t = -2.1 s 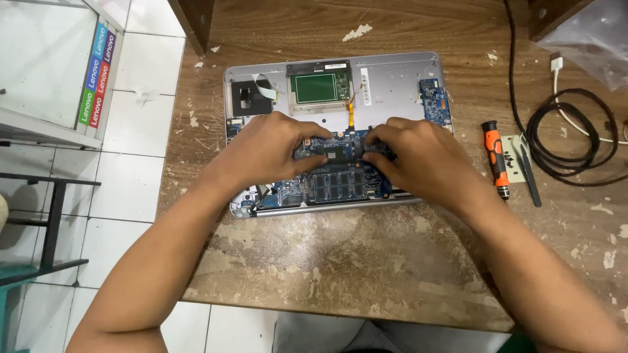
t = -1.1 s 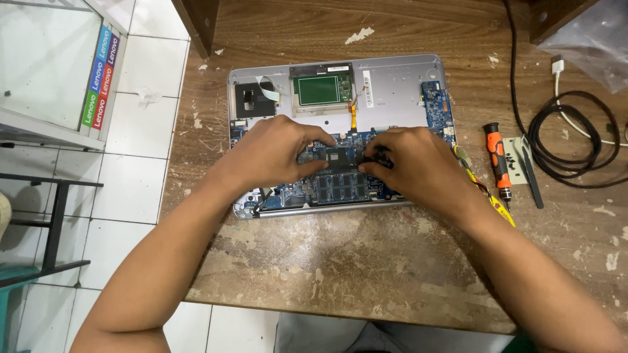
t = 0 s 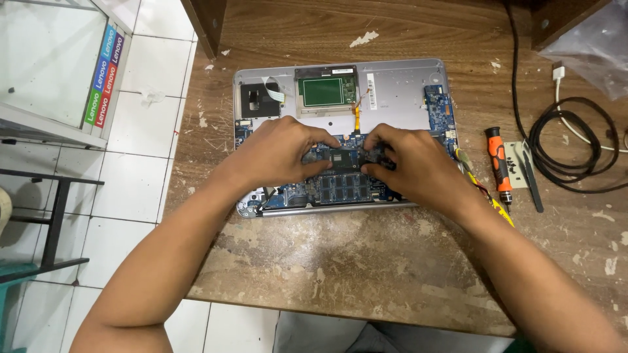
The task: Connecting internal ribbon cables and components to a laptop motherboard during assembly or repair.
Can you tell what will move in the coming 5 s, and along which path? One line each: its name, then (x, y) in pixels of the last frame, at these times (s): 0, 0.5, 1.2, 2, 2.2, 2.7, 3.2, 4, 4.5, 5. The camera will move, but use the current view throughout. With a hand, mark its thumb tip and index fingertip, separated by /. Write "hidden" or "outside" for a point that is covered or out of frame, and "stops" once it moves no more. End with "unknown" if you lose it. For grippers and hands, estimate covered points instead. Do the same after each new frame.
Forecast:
left hand: (324, 170)/(333, 154) (326, 170)/(335, 153) (320, 159)/(320, 160) (313, 167)/(313, 166) (314, 167)/(314, 164) (316, 168)/(316, 159) (319, 167)/(329, 154) (316, 173)/(340, 155) stops
right hand: (372, 176)/(368, 153) (366, 169)/(355, 153) (367, 162)/(360, 161) (366, 162)/(364, 165) (365, 164)/(364, 165) (364, 163)/(366, 160) (367, 160)/(373, 157) (372, 165)/(375, 156) (375, 166)/(374, 158) (381, 140)/(353, 124)

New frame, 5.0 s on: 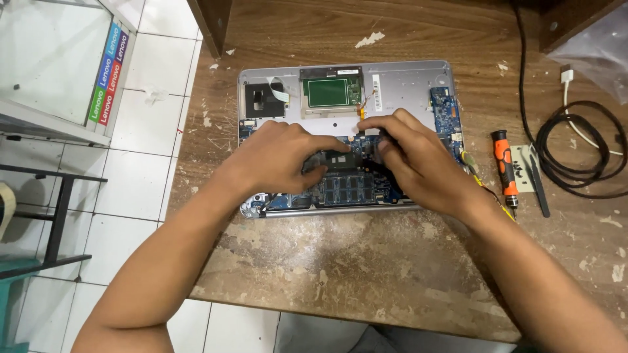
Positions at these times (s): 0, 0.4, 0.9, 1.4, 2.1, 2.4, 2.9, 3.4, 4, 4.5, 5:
left hand: (319, 173)/(341, 155) (317, 174)/(340, 157) (317, 173)/(338, 157) (319, 171)/(331, 158) (316, 170)/(326, 157) (315, 173)/(320, 160) (316, 170)/(319, 162) (317, 167)/(319, 160) (316, 167)/(319, 161) (318, 169)/(318, 163) (327, 170)/(327, 160)
right hand: (387, 142)/(358, 126) (387, 146)/(362, 144) (365, 161)/(359, 151) (364, 162)/(366, 159) (362, 165)/(365, 160) (361, 166)/(364, 161) (360, 166)/(362, 160) (359, 166)/(363, 161) (361, 166)/(362, 160) (362, 165)/(363, 161) (367, 163)/(356, 140)

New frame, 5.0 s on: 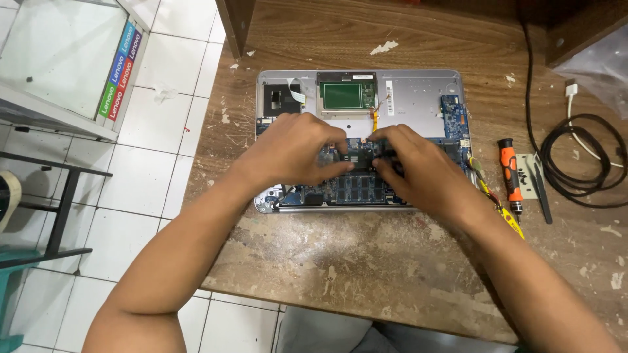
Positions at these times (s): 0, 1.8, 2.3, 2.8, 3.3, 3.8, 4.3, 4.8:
black heatsink with curved heat pipe: (370, 161) (363, 164) (364, 164) (370, 165) (378, 168) stops
left hand: (342, 169)/(342, 159) (357, 139)/(349, 140) (354, 138)/(344, 139) (354, 140)/(346, 140) (365, 160)/(358, 157) (366, 170)/(367, 160) (361, 170)/(364, 160) (361, 168)/(359, 164)
right hand: (380, 164)/(370, 141) (539, 149)/(545, 141) unknown

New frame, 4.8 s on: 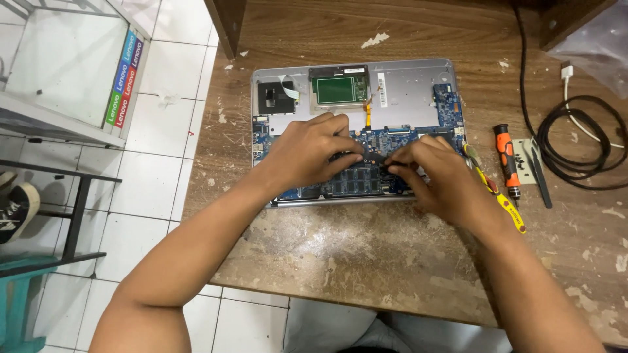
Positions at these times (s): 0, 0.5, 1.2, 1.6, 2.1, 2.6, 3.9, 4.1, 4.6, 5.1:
black heatsink with curved heat pipe: (377, 158) (377, 158) (378, 158) (378, 158) (375, 158) (376, 157) (370, 157) (366, 157) (358, 155) (364, 155)
left hand: (356, 159)/(353, 155) (357, 156)/(354, 156) (357, 158)/(358, 158) (356, 156)/(359, 156) (344, 177)/(349, 174) (337, 187)/(343, 184) (322, 175)/(322, 173) stops
right hand: (393, 169)/(395, 167) (387, 183)/(391, 180) (385, 186)/(384, 187) (377, 192)/(380, 190) (367, 194)/(366, 193) (391, 172)/(399, 172) (361, 180)/(367, 179) (346, 185)/(349, 185) (341, 178)/(340, 181) (355, 180)/(353, 182)

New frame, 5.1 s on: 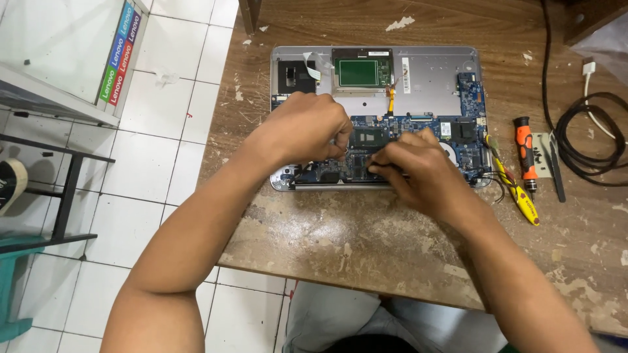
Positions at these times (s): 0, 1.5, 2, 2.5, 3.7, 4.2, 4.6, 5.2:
black heatsink with curved heat pipe: (389, 140) (398, 143) (403, 143) (400, 141) (380, 137) stops
right hand: (378, 166)/(376, 167) (399, 177)/(401, 180) (412, 170)/(415, 175) (405, 163)/(409, 167) (364, 151)/(366, 159) (364, 169)/(364, 170) (360, 168)/(365, 169) (348, 167)/(352, 173)

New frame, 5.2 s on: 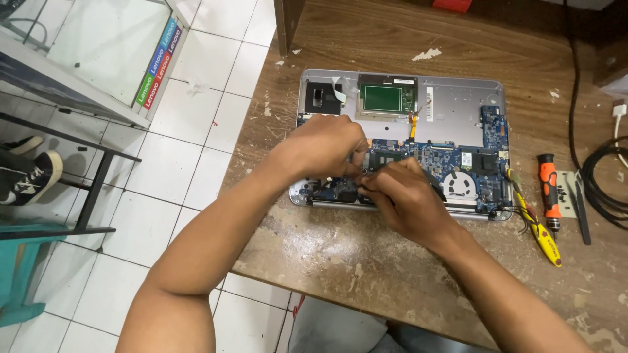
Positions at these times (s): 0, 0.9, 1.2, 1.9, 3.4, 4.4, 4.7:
right hand: (365, 187)/(370, 193) (371, 177)/(370, 182) (371, 173)/(371, 176) (369, 175)/(371, 179) (365, 183)/(368, 184) (363, 185)/(365, 179) (362, 185)/(363, 178)

